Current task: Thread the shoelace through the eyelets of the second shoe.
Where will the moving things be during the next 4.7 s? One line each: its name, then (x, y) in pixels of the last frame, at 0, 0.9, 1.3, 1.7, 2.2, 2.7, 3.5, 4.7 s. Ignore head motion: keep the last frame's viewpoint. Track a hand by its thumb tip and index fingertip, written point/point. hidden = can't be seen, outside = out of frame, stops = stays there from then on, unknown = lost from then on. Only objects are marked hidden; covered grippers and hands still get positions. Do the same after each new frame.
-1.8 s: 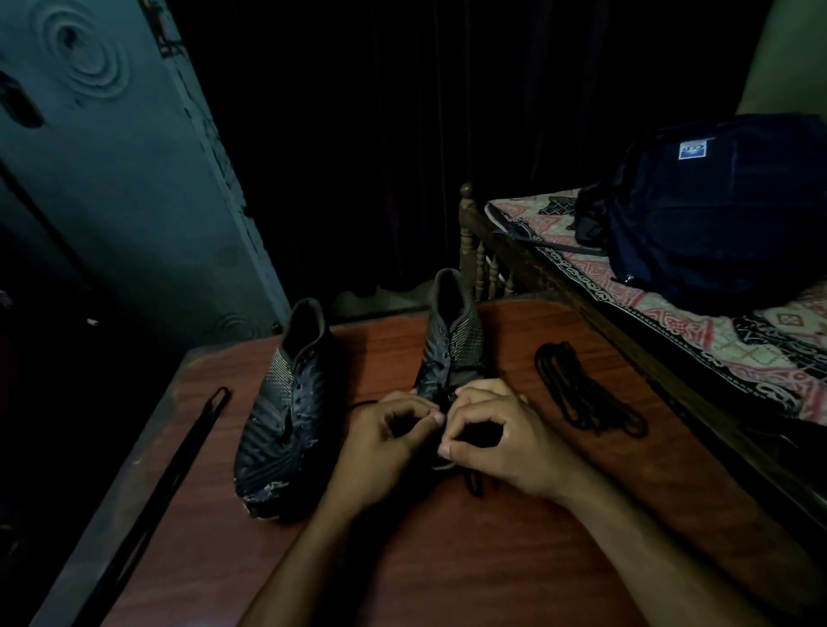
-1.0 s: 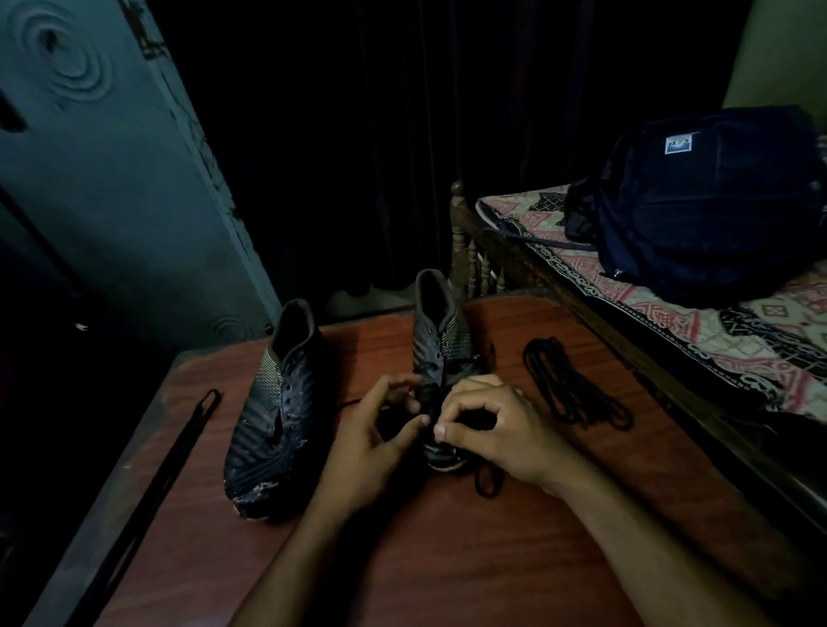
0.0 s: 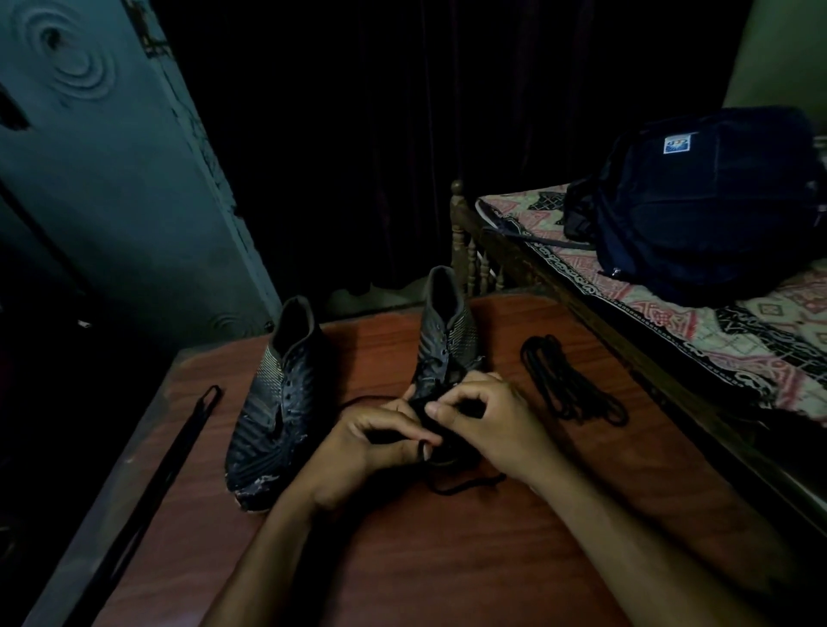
dark striped sports shoe: (448, 356) (439, 364) (432, 372) (436, 377) (439, 366) (439, 368) (400, 350) (409, 349)
black shoelace: (439, 433) (487, 450) (473, 436) (493, 403) (476, 408) (456, 417) (416, 381) (426, 385)
left hand: (435, 449)/(439, 440) (426, 413)/(431, 380) (417, 401)/(412, 395) (400, 390)/(400, 393) (445, 416)/(443, 409) (440, 399)/(425, 391) (403, 381)/(399, 372) (427, 394)/(427, 396)
right hand: (426, 406)/(436, 416) (462, 454)/(480, 451) (474, 452)/(498, 443) (478, 375)/(488, 395) (466, 371)/(474, 386) (445, 409)/(458, 411) (415, 378)/(412, 357) (434, 367)/(435, 391)

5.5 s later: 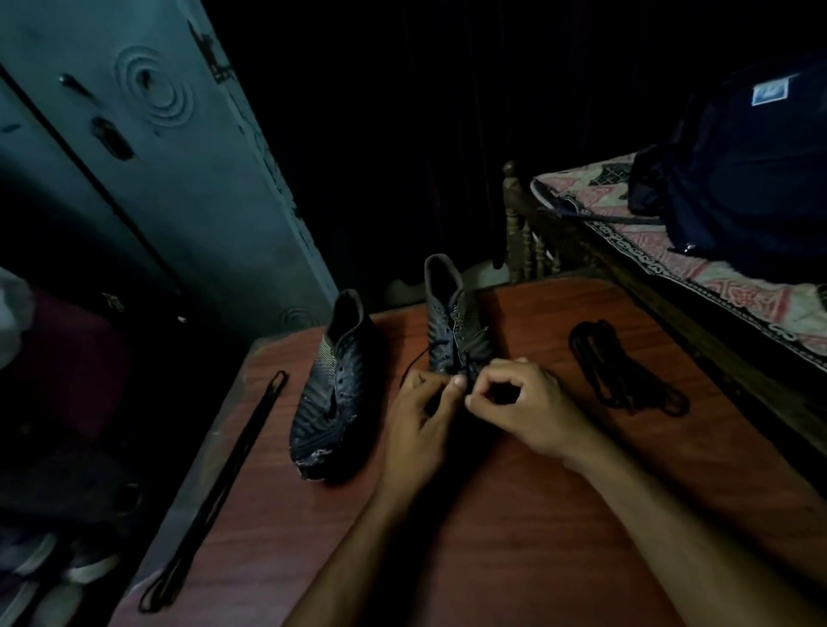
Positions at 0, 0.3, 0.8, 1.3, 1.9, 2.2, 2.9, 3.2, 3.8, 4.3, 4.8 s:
dark striped sports shoe: (459, 344) (451, 346) (444, 343) (438, 347) (436, 355) (435, 351) (442, 352) (442, 352) (451, 359) (445, 357) (439, 351)
black shoelace: (465, 385) (460, 384) (469, 387) (466, 391) (479, 399) (476, 396) (497, 436) (513, 432) (535, 417) (492, 450) (461, 398)
left hand: (460, 379)/(472, 395) (470, 398)/(471, 403) (462, 381)/(473, 384) (465, 390)/(468, 398) (489, 404)/(484, 419) (475, 391)/(478, 406) (476, 395)/(469, 412) (477, 398)/(470, 400) (429, 381)/(425, 371) (426, 383)/(423, 391) (431, 394)/(429, 404)
right hand: (465, 400)/(478, 410) (460, 376)/(478, 407) (468, 390)/(480, 411) (462, 393)/(482, 422) (473, 387)/(480, 406) (474, 411)/(490, 425) (481, 389)/(502, 404) (500, 375)/(503, 404) (544, 351)/(560, 366) (466, 402)/(484, 406) (481, 430)/(486, 406)

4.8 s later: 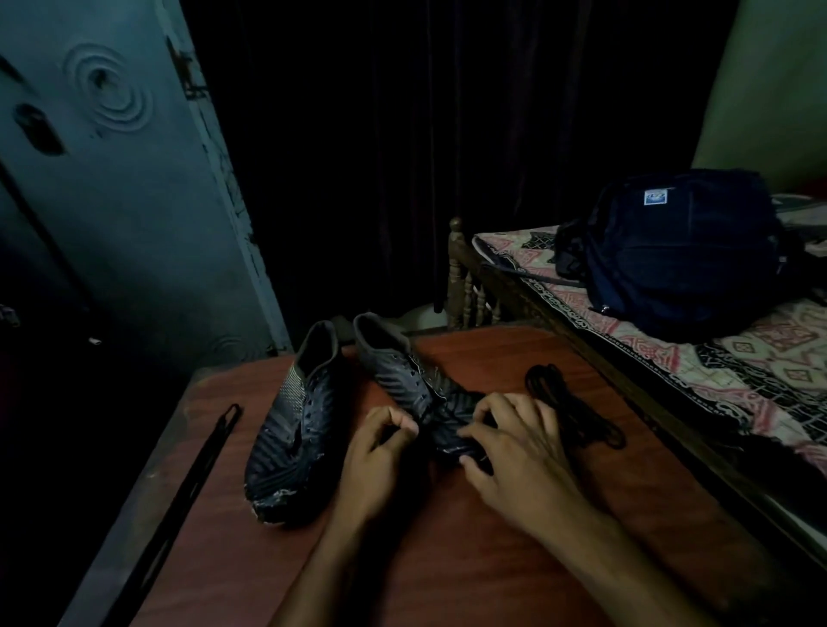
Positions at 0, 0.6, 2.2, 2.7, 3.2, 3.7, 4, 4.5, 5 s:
dark striped sports shoe: (420, 387) (427, 381) (450, 375) (448, 369) (452, 375) (448, 374) (447, 370) (443, 377) (434, 385)
black shoelace: (442, 433) (454, 430) (460, 468) (460, 463) (457, 484) (459, 485) (454, 489) (452, 500) (457, 500)
left hand: (413, 429)/(413, 438) (439, 443)/(444, 430) (444, 448)/(462, 425) (450, 466)/(450, 458) (455, 450)/(452, 429) (449, 460)/(447, 457) (434, 467)/(435, 467) (434, 452)/(455, 423) (441, 434)/(455, 428)
right hand: (460, 464)/(463, 441) (457, 441)/(454, 439) (451, 474)/(444, 479) (459, 449)/(449, 423) (449, 478)/(448, 476) (464, 455)/(463, 440) (446, 447)/(436, 423) (441, 472)/(435, 463) (468, 387)/(463, 373)

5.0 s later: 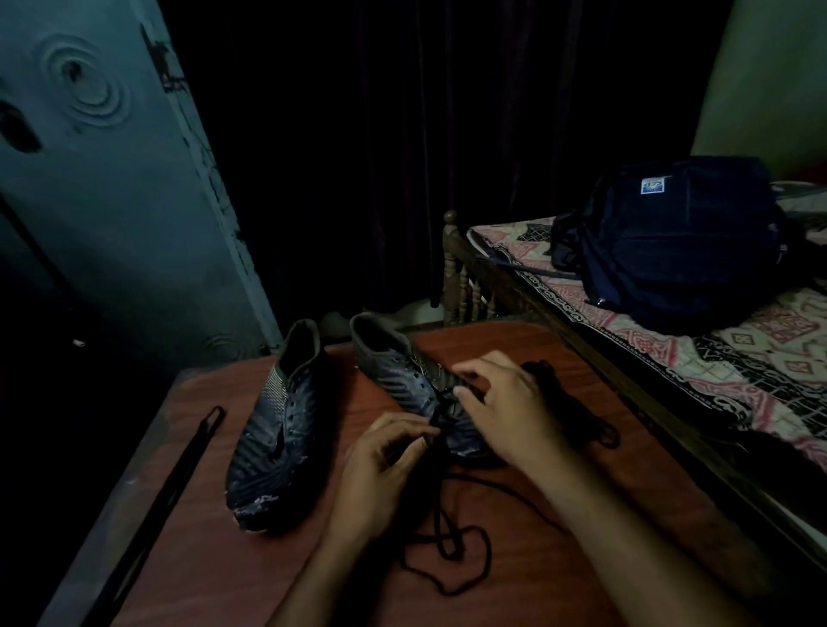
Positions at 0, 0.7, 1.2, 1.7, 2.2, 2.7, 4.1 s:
dark striped sports shoe: (419, 385) (424, 393) (430, 387) (429, 386) (425, 368) (432, 376) (432, 376)
black shoelace: (442, 504) (438, 496) (431, 479) (416, 486) (443, 478) (467, 492) (313, 595)
left hand: (426, 437)/(440, 430) (407, 427)/(418, 436) (379, 415)/(389, 427) (367, 408)/(382, 416) (434, 419)/(439, 403) (448, 448)/(431, 344) (225, 540)/(239, 506)
right hand: (454, 387)/(450, 372) (466, 389)/(474, 398) (458, 393)/(456, 392) (448, 396)/(445, 390) (456, 387)/(450, 381) (477, 330)/(463, 331) (413, 555)/(409, 562)

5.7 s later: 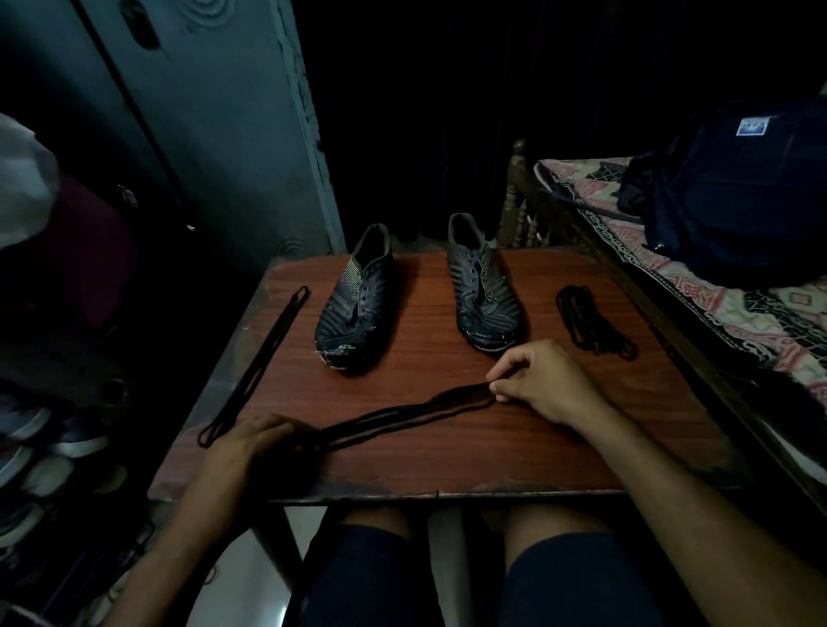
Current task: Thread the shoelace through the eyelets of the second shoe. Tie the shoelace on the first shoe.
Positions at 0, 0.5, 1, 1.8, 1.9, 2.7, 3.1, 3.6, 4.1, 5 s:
dark striped sports shoe with scuffed toe: (355, 300) (355, 300) (355, 300) (355, 300) (355, 300) (356, 274) (425, 302) (431, 328) stops
dark striped sports shoe: (482, 286) (482, 286) (482, 286) (482, 286) (482, 286) (470, 272) (487, 298) (499, 315) stops
black shoelace: (398, 416) (396, 424) (299, 340) (273, 357) (274, 354) (263, 365) stops
black shoelace: (591, 323) (591, 323) (591, 323) (591, 323) (591, 323) (591, 323) (591, 323) (589, 324) (616, 330) (597, 245)
right hand: (490, 386)/(490, 382) (494, 397)/(488, 398) (375, 246)/(366, 248) (304, 281)/(305, 287) (303, 282)/(302, 286) (453, 317)/(463, 286) (480, 357)/(483, 319) (614, 357)/(617, 345) (629, 350)/(631, 345) (577, 300)/(583, 287)

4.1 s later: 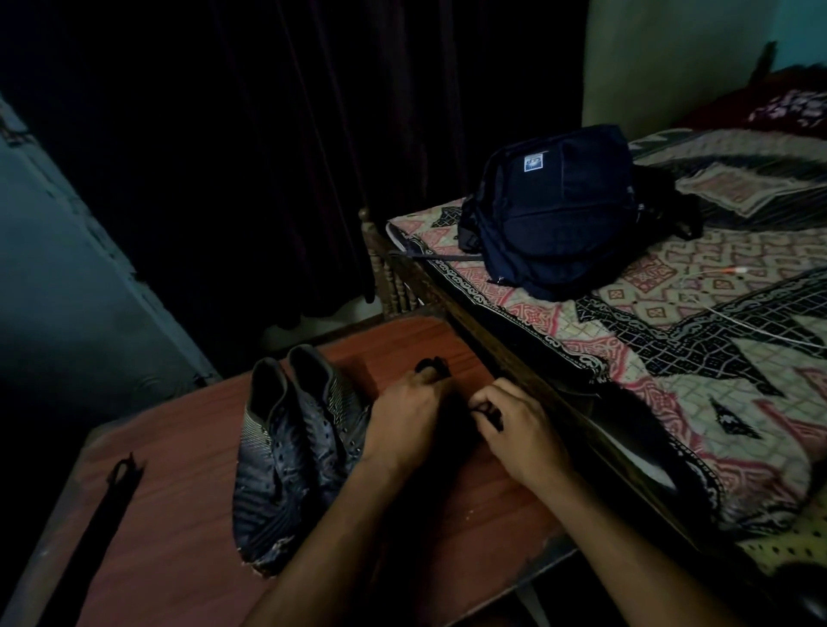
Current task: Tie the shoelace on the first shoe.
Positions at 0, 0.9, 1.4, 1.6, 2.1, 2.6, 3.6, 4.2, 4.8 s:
black shoelace: (459, 401) (392, 343) (268, 349) (215, 393) (284, 438) (265, 477) (285, 471) (200, 540) (165, 563)
left hand: (462, 406)/(458, 396) (326, 282)/(342, 289) (26, 255)/(48, 252) outside (256, 456)/(277, 444) (206, 505)/(211, 474) (172, 514)/(177, 527) (186, 538)/(190, 505) (136, 551)/(140, 541)
right hand: (476, 417)/(474, 414) (400, 396)/(408, 375) (325, 395)/(325, 422) (311, 434)/(331, 470) (267, 444)/(273, 475) (313, 465)/(325, 490) (409, 435)/(404, 440) (307, 458)/(277, 464) (206, 539)/(200, 535)

